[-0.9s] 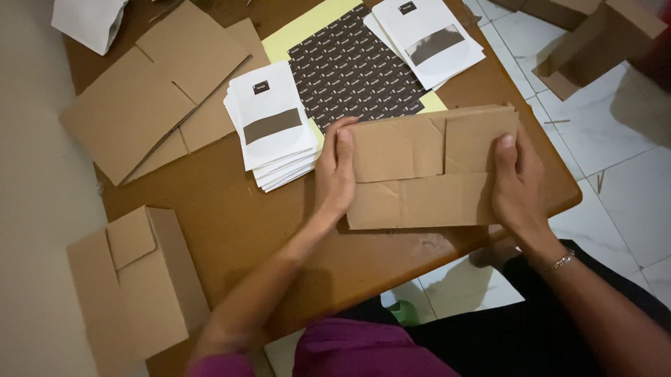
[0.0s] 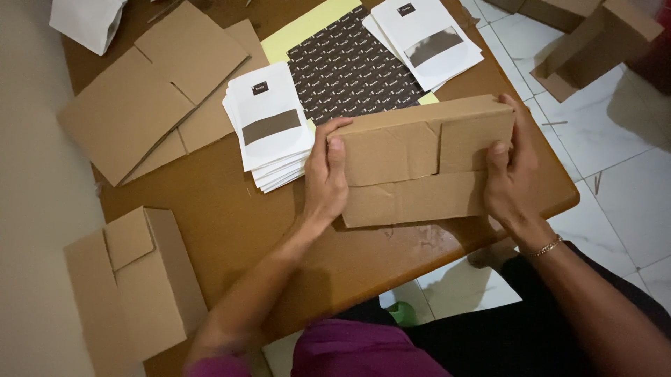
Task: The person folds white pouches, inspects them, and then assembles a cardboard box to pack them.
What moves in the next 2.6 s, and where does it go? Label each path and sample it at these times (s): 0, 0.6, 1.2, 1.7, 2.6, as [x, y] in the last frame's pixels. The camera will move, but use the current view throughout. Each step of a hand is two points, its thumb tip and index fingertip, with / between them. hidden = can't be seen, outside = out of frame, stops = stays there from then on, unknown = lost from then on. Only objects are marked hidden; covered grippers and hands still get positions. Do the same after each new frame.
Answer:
brown cardboard box: [421, 163] [428, 154] [417, 145] [408, 143] [427, 137]
left hand: [334, 141]/[352, 119] [336, 156]/[336, 101] [325, 144]/[325, 93] [329, 130]/[314, 85] [351, 130]/[332, 84]
right hand: [505, 137]/[509, 90] [513, 121]/[514, 90] [499, 117]/[503, 91] [475, 127]/[505, 94] [478, 128]/[535, 70]

